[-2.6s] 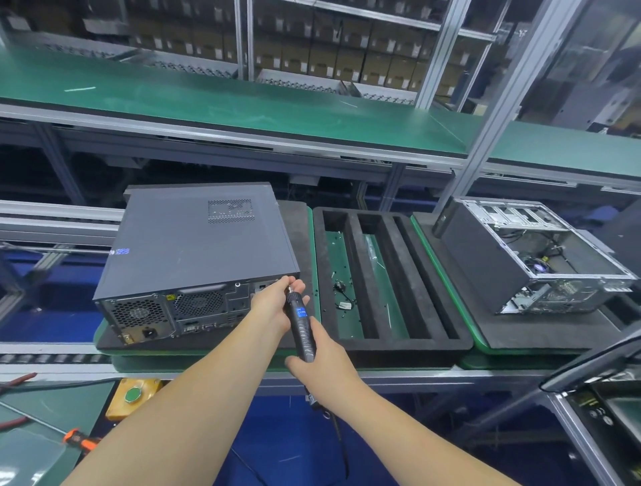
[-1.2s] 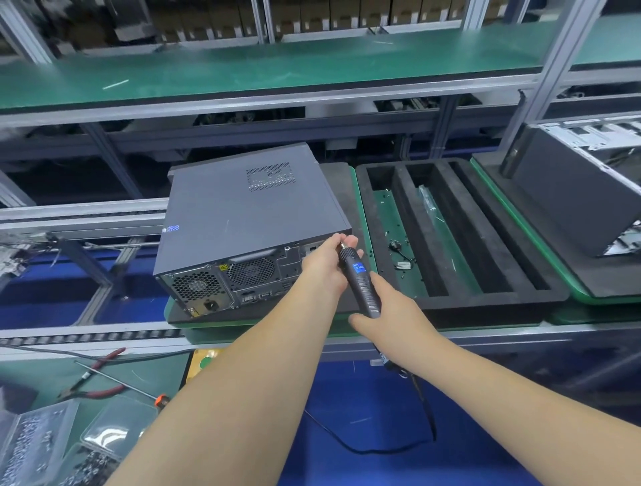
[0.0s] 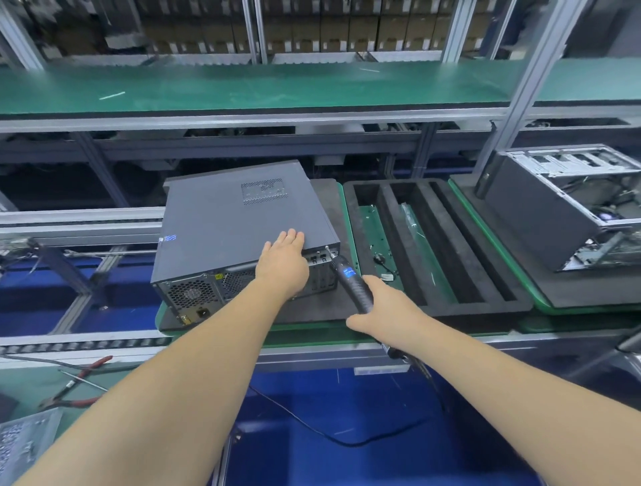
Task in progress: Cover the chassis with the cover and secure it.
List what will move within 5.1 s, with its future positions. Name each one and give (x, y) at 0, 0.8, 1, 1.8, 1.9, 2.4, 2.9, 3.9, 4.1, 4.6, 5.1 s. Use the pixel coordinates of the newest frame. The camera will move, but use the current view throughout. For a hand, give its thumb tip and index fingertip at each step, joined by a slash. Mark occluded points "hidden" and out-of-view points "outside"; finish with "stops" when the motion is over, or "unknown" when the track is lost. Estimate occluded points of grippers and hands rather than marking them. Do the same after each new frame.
black electric screwdriver with blue label: (362, 296) (398, 268) (393, 262) (335, 202) (316, 227) (165, 322) (163, 318) (203, 344) (225, 347) (238, 339) (231, 342)
left hand: (295, 255)/(299, 237) (345, 262)/(343, 263) (338, 262)/(342, 265) (251, 182)/(244, 179) (224, 192)/(219, 192) (57, 278)/(60, 277) (55, 285)/(59, 289) (184, 283)/(189, 286) (210, 284)/(213, 287) (223, 277)/(235, 276) (216, 277)/(229, 280)
right hand: (351, 319)/(359, 283) (395, 276)/(396, 270) (391, 272)/(395, 268) (332, 217)/(330, 209) (312, 247)/(308, 237) (160, 356)/(160, 334) (164, 345)/(154, 319) (194, 379)/(204, 349) (210, 378)/(224, 353) (224, 370)/(233, 348) (216, 372)/(225, 346)

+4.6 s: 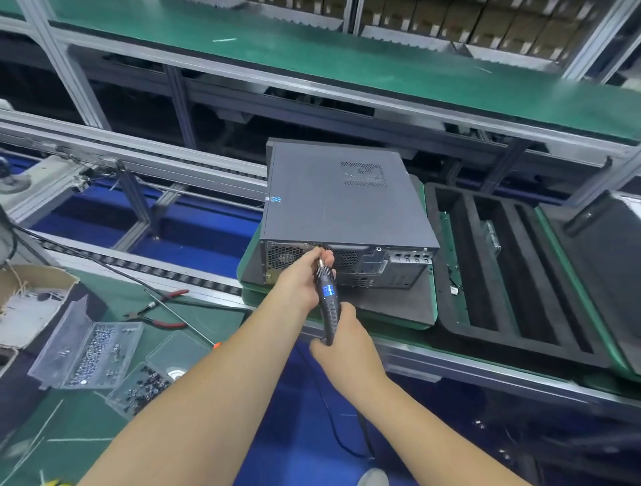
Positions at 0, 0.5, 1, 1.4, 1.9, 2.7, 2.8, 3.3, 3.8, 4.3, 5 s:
black electric screwdriver with blue label: (330, 314) (323, 315) (323, 312) (323, 312) (323, 308) (322, 305) (322, 305) (289, 301) (125, 370) outside outside
left hand: (324, 251)/(331, 253) (318, 249)/(325, 254) (318, 249)/(323, 253) (318, 248)/(323, 253) (318, 249)/(325, 254) (307, 261)/(334, 274) (309, 262)/(334, 275) (266, 253)/(296, 267) (93, 328)/(119, 329) outside (215, 353)/(222, 336)
right hand: (318, 340)/(330, 322) (312, 339)/(322, 318) (312, 337)/(323, 317) (309, 336)/(322, 316) (308, 333)/(323, 316) (311, 324)/(333, 297) (310, 329)/(327, 303) (277, 327)/(292, 284) (130, 375)/(143, 353) outside (230, 352)/(223, 352)

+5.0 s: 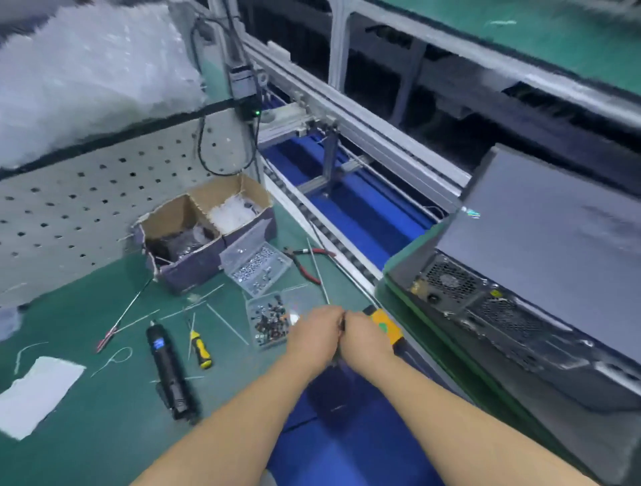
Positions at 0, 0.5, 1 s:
left hand: (336, 324)/(348, 313) (388, 359)/(389, 329) (396, 335)/(398, 314)
right hand: (348, 332)/(341, 327) (431, 355)/(431, 357) (448, 359)/(438, 357)

